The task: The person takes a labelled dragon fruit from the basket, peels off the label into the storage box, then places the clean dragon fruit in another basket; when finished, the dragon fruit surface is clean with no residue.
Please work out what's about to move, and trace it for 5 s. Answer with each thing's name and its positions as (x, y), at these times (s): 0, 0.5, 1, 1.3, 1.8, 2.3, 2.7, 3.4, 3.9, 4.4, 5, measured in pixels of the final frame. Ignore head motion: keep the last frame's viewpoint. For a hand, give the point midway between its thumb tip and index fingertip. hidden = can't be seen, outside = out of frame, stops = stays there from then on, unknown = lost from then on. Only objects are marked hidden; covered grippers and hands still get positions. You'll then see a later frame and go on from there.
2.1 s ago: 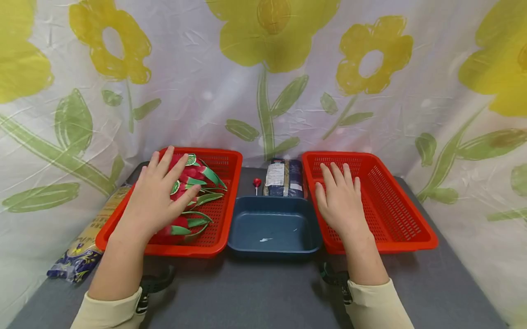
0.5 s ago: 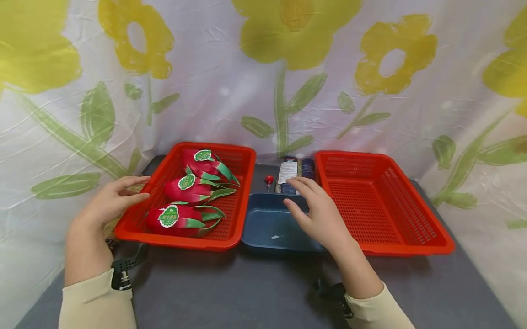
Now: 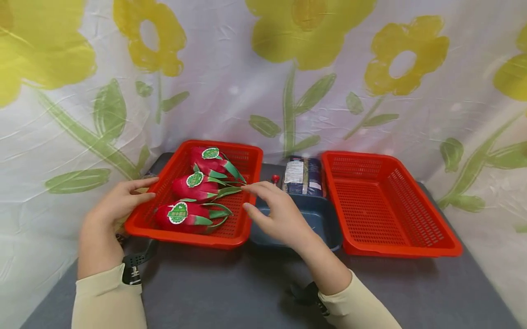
round green and white label: (178, 213) (178, 213) (176, 213) (177, 214) (189, 203) (256, 181) (273, 197) (266, 225) stops
right hand: (237, 198) (184, 202) (178, 209) (175, 210) (192, 199) (254, 181) (270, 197) (266, 223) (266, 219) (250, 195) (201, 219)

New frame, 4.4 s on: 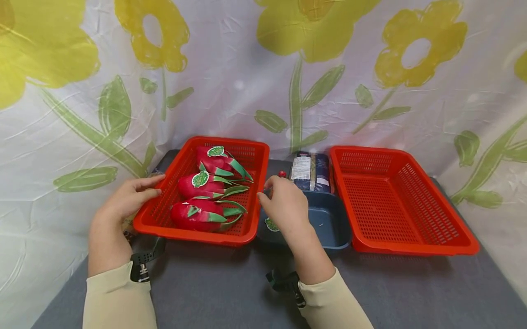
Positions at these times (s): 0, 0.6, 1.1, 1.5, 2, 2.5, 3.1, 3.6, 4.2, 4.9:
pink dragon fruit: (198, 216) (198, 216) (197, 215) (196, 196) (286, 183) (370, 191) (375, 219) (379, 223) stops
right hand: (256, 192) (208, 217) (206, 217) (219, 196) (307, 184) (383, 193) (378, 219) (368, 201) (240, 188) (213, 185)

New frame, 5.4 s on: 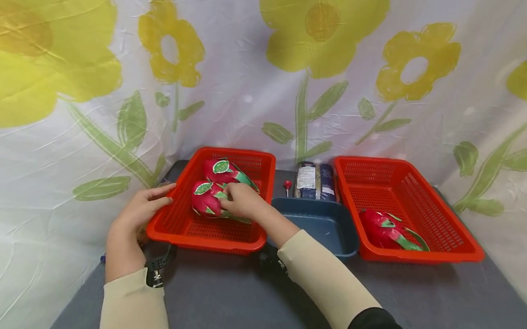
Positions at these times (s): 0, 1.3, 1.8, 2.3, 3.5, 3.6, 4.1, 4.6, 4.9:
pink dragon fruit: (212, 200) (301, 280) (300, 277) (300, 277) (297, 282) (297, 282) (297, 279) stops
round green and white label: (203, 188) (300, 270) (303, 269) (303, 270) (304, 277) stops
left hand: (171, 190) (163, 188) (210, 184) (285, 253) (290, 272) stops
right hand: (219, 201) (318, 276) (317, 272) (319, 273) (288, 262) (290, 262) (293, 263) (289, 267) (288, 265)

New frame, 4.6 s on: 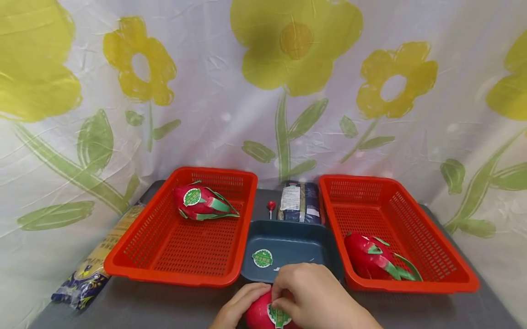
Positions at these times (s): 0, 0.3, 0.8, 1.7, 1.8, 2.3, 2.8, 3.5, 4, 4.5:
round green and white label: (279, 314) (277, 313) (275, 291) (285, 240) (285, 240) (282, 258) (283, 269) stops
right hand: (265, 303) (262, 302) (267, 279) (283, 236) (283, 236) (277, 252) (277, 262) (290, 235) (379, 201) (448, 219)

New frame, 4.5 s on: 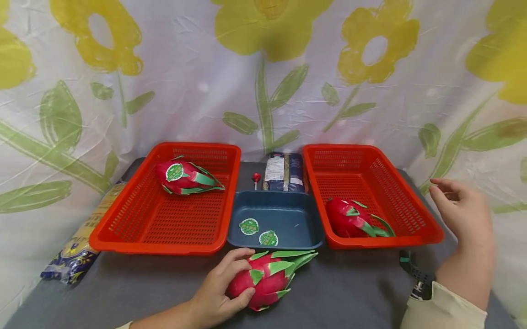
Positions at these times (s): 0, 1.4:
pink dragon fruit: (261, 281) (301, 185)
left hand: (249, 278) (284, 176)

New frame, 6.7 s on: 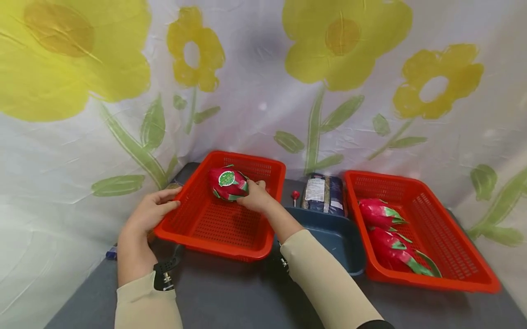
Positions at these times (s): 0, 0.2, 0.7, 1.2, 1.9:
right hand: (235, 189) (235, 190) (240, 196) (240, 193) (255, 181)

